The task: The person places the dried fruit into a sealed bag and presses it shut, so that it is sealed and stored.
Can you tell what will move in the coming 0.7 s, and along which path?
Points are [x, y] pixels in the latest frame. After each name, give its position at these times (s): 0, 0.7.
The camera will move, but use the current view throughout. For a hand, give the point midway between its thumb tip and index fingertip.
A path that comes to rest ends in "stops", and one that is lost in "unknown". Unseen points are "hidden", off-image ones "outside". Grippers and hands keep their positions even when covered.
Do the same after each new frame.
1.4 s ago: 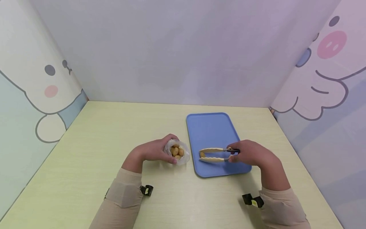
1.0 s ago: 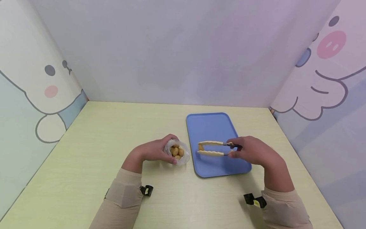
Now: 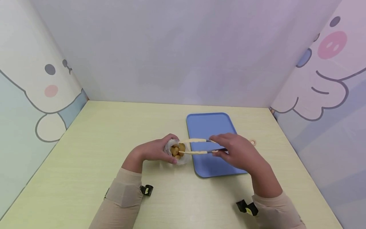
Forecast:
beige-tipped metal tongs: [210, 146] [200, 150]
oval brown dried fruit: [182, 147] [174, 151]
right hand: [212, 149] [200, 152]

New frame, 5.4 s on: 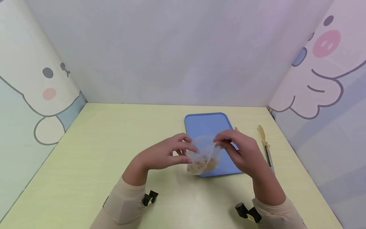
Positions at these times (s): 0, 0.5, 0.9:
clear zip bag of dried fruit: [203, 157] [192, 135] [190, 139]
left hand: [193, 159] [175, 139] [165, 129]
right hand: [219, 144] [205, 144] [209, 162]

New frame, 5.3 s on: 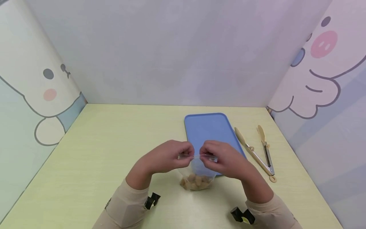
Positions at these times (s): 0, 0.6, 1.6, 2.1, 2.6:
clear zip bag of dried fruit: [197, 174] [196, 174] [197, 169] [196, 171] [191, 167]
left hand: [191, 160] [195, 162] [179, 156] [175, 161] [171, 165]
right hand: [203, 160] [199, 161] [217, 156] [219, 159] [215, 157]

